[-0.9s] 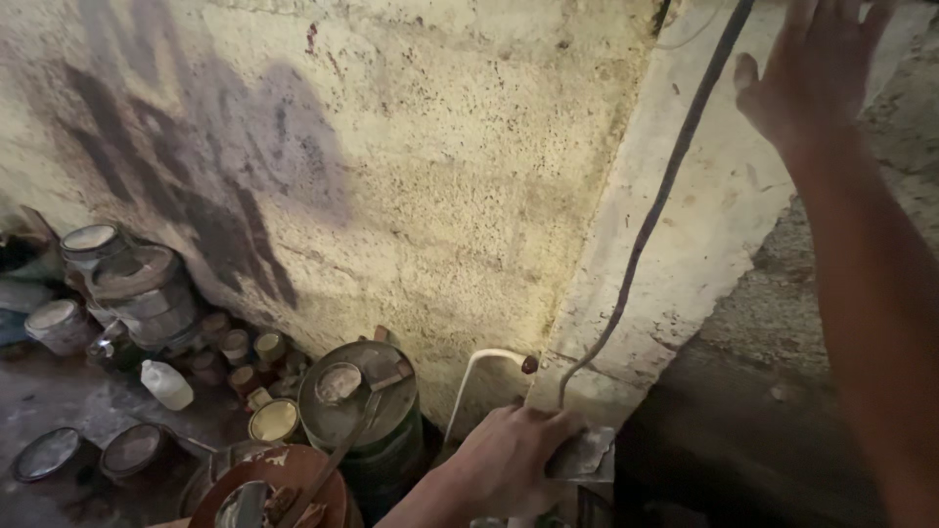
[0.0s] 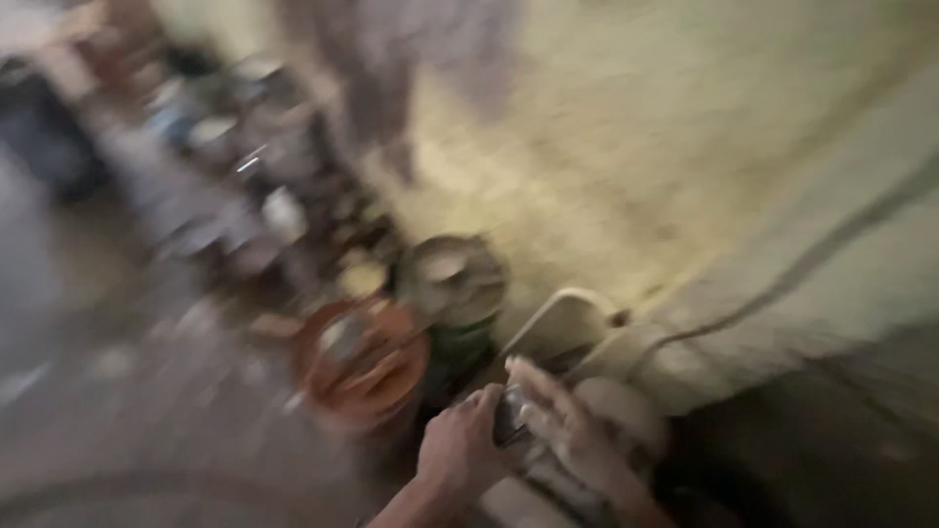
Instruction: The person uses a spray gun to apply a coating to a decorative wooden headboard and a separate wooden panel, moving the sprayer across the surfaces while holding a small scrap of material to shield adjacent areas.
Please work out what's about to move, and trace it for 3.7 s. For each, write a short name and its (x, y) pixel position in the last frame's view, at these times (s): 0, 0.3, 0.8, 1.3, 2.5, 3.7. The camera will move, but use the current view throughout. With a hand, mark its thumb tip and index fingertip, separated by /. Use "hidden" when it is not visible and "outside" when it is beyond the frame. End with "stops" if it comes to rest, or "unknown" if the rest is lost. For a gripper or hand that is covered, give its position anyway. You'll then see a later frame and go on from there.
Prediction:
small gray sanding block: (511, 415) (396, 496) outside outside outside outside
left hand: (532, 447)/(504, 401) outside/(373, 474) outside outside outside outside
right hand: (527, 410)/(520, 367) (414, 483)/(401, 486) outside outside outside outside

